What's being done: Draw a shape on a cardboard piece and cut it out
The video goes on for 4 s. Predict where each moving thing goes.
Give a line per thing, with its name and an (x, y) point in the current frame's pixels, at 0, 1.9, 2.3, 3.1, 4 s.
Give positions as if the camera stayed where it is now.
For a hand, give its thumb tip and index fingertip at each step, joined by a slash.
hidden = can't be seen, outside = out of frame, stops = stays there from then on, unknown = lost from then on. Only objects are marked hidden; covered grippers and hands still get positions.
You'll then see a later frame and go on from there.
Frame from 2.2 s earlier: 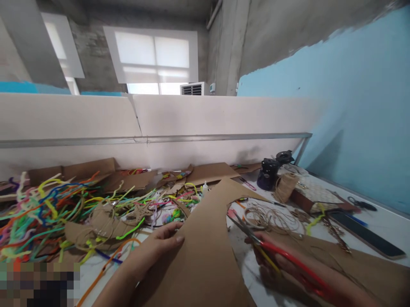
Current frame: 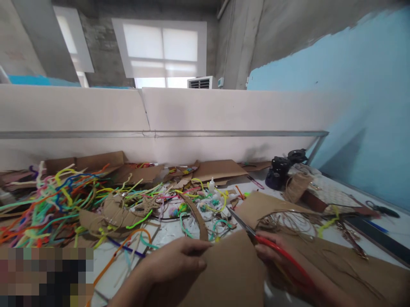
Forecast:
large cardboard sheet: (224, 275) (164, 179) stops
small curved cardboard piece: (261, 207) hidden (226, 269) (216, 271) (211, 274)
red and yellow scissors: (264, 242) (306, 292) stops
twine star: hidden (191, 268) (192, 243) (208, 269) (211, 284)
left hand: (212, 270)/(226, 256) (188, 269)/(187, 259) (193, 244)/(186, 239) (200, 268)/(197, 258) (210, 281)/(202, 265)

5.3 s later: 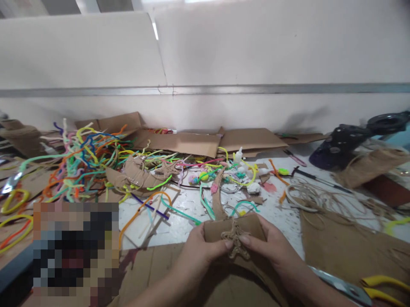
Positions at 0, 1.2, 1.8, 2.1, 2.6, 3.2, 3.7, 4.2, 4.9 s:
small curved cardboard piece: (242, 237) (240, 265) (251, 286) stops
twine star: (236, 241) (233, 255) (234, 259) (235, 259) (238, 257) (242, 263) (242, 268) (242, 268) (238, 270)
left hand: (239, 245)/(232, 228) outside/(226, 260) outside outside outside/(243, 267) outside/(244, 276) (229, 301)/(242, 279) (223, 294)/(242, 279) (223, 285)/(241, 274)
right hand: (239, 234)/(237, 225) (240, 256)/(235, 242) (242, 253)/(239, 254) (244, 252)/(238, 249) (248, 256)/(239, 253) (250, 247)/(246, 253) (256, 258)/(246, 255) (254, 254)/(245, 254) (250, 267)/(242, 269)

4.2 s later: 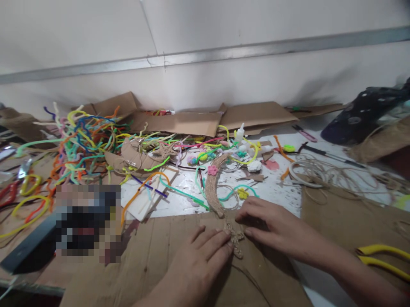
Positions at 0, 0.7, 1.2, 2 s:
left hand: (216, 259)/(234, 247) (215, 252)/(232, 243) (232, 269)/(241, 245) (218, 251)/(237, 241)
right hand: (248, 226)/(238, 227) (243, 238)/(235, 239) (245, 237)/(230, 234) (238, 232)/(225, 227)

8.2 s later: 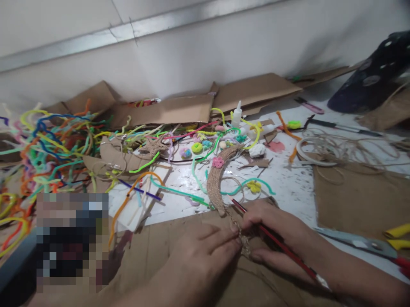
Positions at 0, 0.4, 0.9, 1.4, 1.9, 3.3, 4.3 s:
red pencil: (281, 245) (285, 209) (284, 203) (280, 201) (283, 205) (286, 205) (286, 205)
left hand: (230, 251)/(245, 243) (235, 252)/(241, 242) (230, 243)/(236, 239) stops
right hand: (254, 250)/(246, 238) (262, 203)/(249, 209) (253, 204)/(256, 212) (252, 203)/(255, 213) (251, 208)/(257, 216) (255, 211)/(262, 219) (253, 214)/(260, 220)

